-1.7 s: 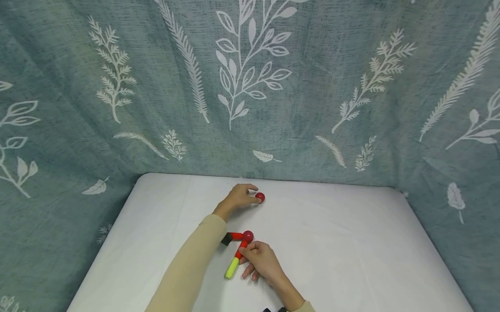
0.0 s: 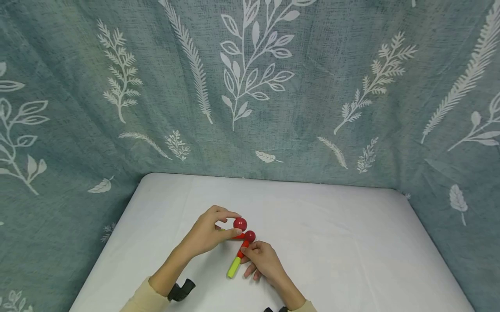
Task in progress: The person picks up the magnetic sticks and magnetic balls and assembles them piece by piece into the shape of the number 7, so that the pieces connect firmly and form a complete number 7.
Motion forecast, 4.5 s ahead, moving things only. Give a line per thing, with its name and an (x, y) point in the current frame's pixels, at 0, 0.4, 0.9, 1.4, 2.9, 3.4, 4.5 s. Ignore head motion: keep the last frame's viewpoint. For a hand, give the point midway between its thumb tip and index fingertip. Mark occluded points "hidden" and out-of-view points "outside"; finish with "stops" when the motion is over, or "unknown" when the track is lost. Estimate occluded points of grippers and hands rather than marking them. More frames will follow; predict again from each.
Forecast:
red magnetic ball: (240, 224) (230, 254) (221, 281) (225, 281) (224, 282) (224, 282) (267, 255)
magnetic stick and ball assembly: (245, 245) (245, 245) (245, 245) (245, 245) (245, 245) (245, 245) (282, 224)
left hand: (248, 223) (238, 251) (230, 278) (232, 281) (230, 228) (230, 231) (267, 210)
right hand: (249, 246) (249, 246) (249, 246) (249, 246) (249, 246) (249, 246) (286, 225)

